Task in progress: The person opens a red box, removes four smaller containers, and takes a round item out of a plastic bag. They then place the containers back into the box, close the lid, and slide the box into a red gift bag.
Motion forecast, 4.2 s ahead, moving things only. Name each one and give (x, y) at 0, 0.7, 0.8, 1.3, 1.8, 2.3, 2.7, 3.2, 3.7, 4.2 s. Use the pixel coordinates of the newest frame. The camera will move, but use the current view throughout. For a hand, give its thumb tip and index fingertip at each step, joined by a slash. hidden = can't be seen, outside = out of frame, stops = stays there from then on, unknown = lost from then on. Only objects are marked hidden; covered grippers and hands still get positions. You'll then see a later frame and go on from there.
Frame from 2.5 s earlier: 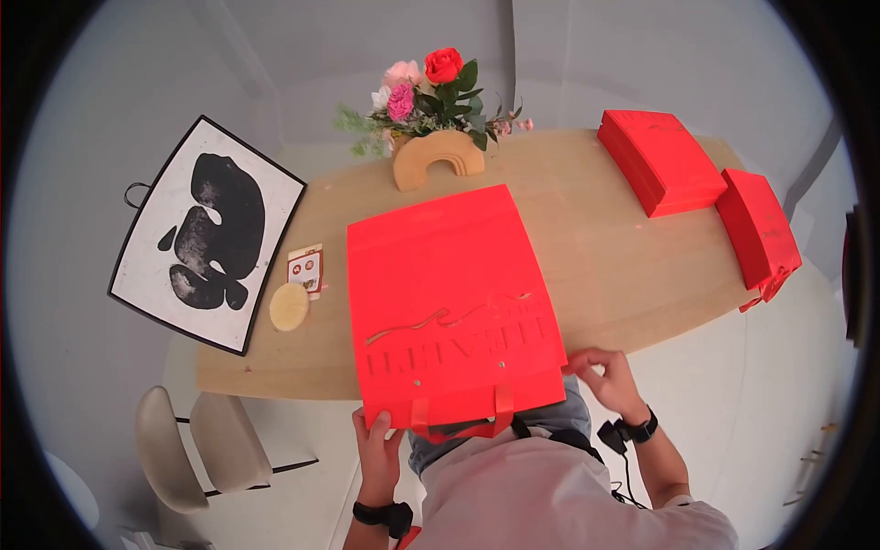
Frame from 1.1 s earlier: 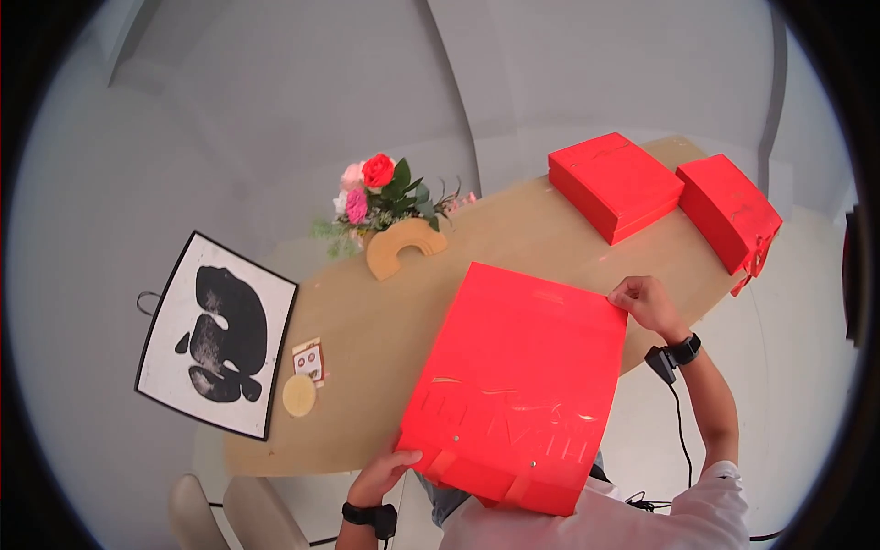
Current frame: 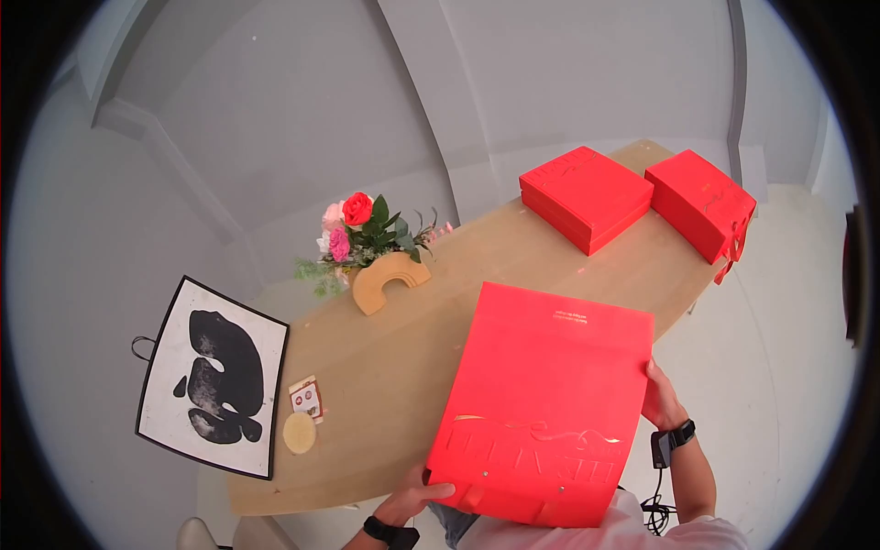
red paper gift bag: (547, 392) (542, 323) (538, 302) (565, 158) (597, 171) (590, 178) (583, 177) stops
large square red gift box: (512, 513) (525, 485) (524, 472) (483, 459) (457, 451) (460, 435) (476, 433) (472, 430) (473, 434) (452, 382)
left hand: (453, 488)/(456, 450) (441, 503)/(447, 461) (440, 505)/(447, 463) (419, 530)/(423, 501) (398, 521)/(407, 499) (400, 501)/(411, 486) (429, 504)/(434, 491) (426, 509)/(399, 490) (409, 513)/(387, 491) (389, 469)/(368, 438)
right hand: (649, 359)/(629, 344) (624, 256)/(602, 255) (615, 229)/(594, 232) (646, 125)/(624, 133) (667, 149)/(651, 154) (652, 180)/(670, 178) (575, 365)/(574, 357) (564, 426)/(560, 392) (564, 431)/(550, 396) (536, 378)/(513, 340)

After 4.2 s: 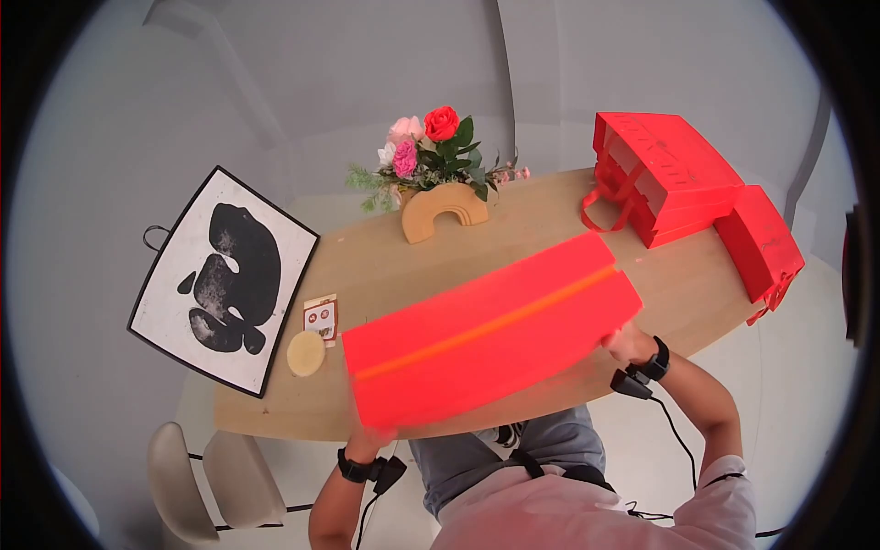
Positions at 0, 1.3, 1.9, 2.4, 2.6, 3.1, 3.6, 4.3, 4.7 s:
large square red gift box: (495, 335) (476, 308) (480, 315) (480, 314) (481, 314) (500, 338) (507, 337) (502, 342) (481, 335)
left hand: (403, 417)/(387, 376) (386, 287)/(406, 284) (390, 297)/(414, 296) (377, 326)/(392, 313) (375, 405)/(385, 391) (422, 418)/(422, 391) (401, 332)/(409, 326) (403, 402)/(389, 377) (367, 303)/(382, 293)
right hand: (585, 354)/(570, 308) (535, 245)/(518, 253) (534, 255)/(519, 271) (530, 241)/(524, 221) (528, 249)/(512, 231) (583, 307)/(585, 285) (616, 351)/(611, 329) (581, 282)/(573, 281) (571, 360)/(573, 334)

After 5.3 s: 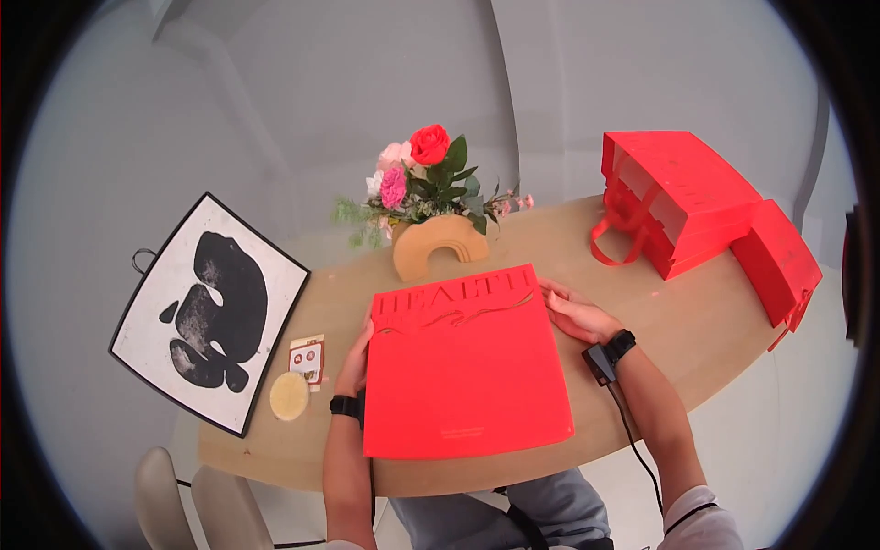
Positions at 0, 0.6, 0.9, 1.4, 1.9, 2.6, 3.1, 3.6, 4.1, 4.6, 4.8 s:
left hand: (371, 322)/(381, 303) (370, 333)/(377, 310) stops
right hand: (550, 290)/(528, 279) (543, 281)/(521, 281) (544, 281)/(521, 281) (544, 283)/(523, 280) (546, 290)/(529, 288) (549, 289)/(535, 285) (551, 289)/(540, 302) (550, 284)/(551, 325) stops

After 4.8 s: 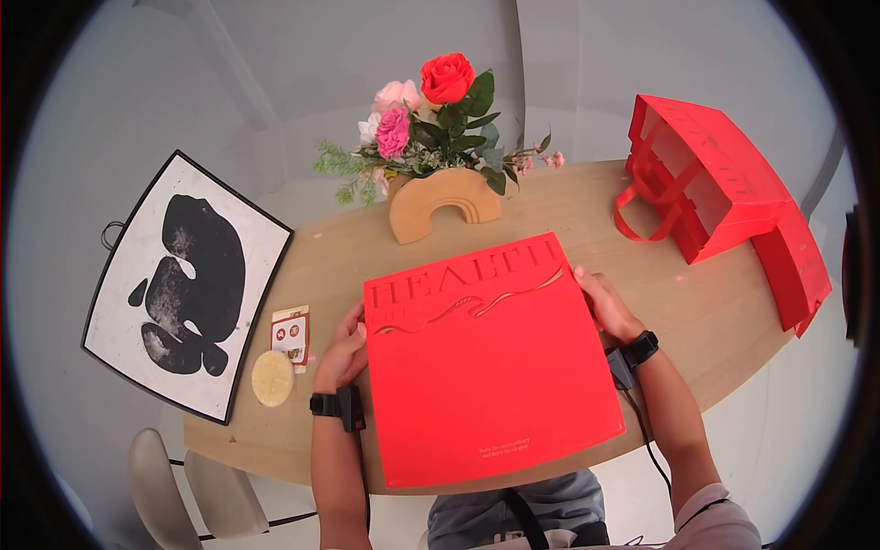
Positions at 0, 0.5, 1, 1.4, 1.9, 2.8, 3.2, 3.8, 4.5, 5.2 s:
right hand: (580, 262)/(574, 308) (578, 267)/(561, 298) (579, 266)/(559, 296) (578, 263)/(571, 304) (579, 262)/(570, 303) (579, 263)/(567, 301) (580, 262)/(570, 305) (587, 288)/(604, 322) (584, 294)/(594, 321) (584, 289)/(593, 316)

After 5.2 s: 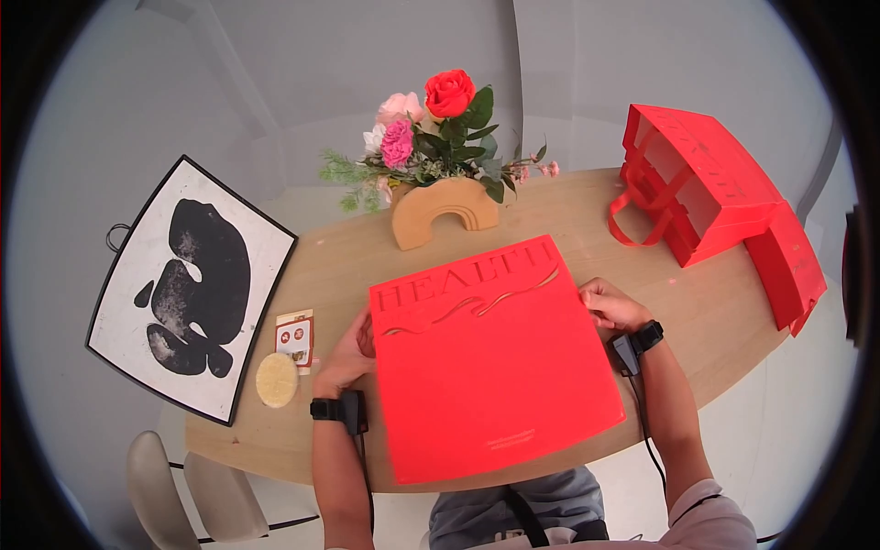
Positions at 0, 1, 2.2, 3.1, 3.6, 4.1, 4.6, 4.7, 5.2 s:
large square red gift box: (491, 360) (496, 358) (494, 355) (491, 340) stops
left hand: (396, 365)/(381, 300) (398, 354)/(388, 301) (402, 356)/(393, 304) (396, 353)/(383, 303) (396, 352)/(383, 302) (398, 377)/(389, 309) (394, 396)/(392, 313) stops
right hand: (579, 290)/(589, 316) (579, 304)/(583, 320) (578, 313)/(576, 322) (579, 321)/(568, 309) (581, 332)/(564, 316) (586, 337)/(565, 316) (586, 341)/(559, 311) stops

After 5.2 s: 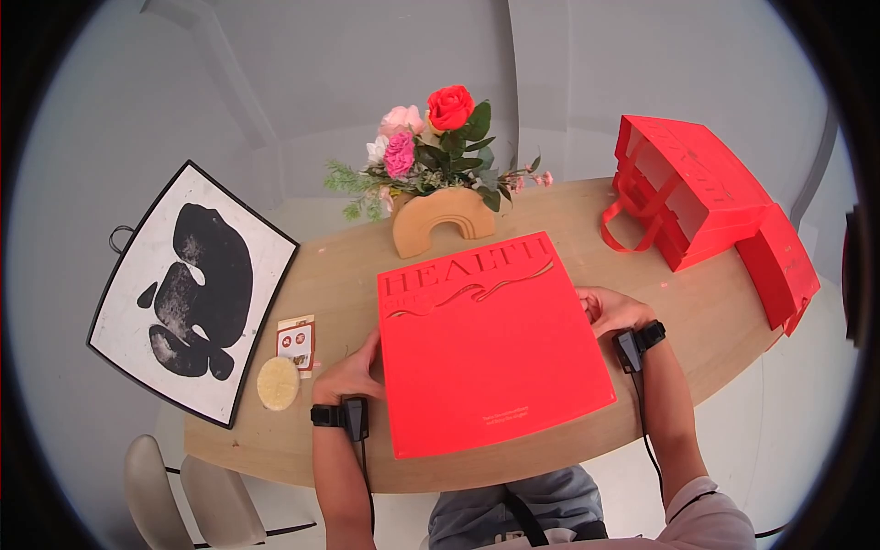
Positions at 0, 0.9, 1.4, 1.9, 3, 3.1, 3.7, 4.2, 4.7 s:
right hand: (581, 343)/(553, 309) (580, 341)/(559, 288) (581, 341)/(557, 279) stops

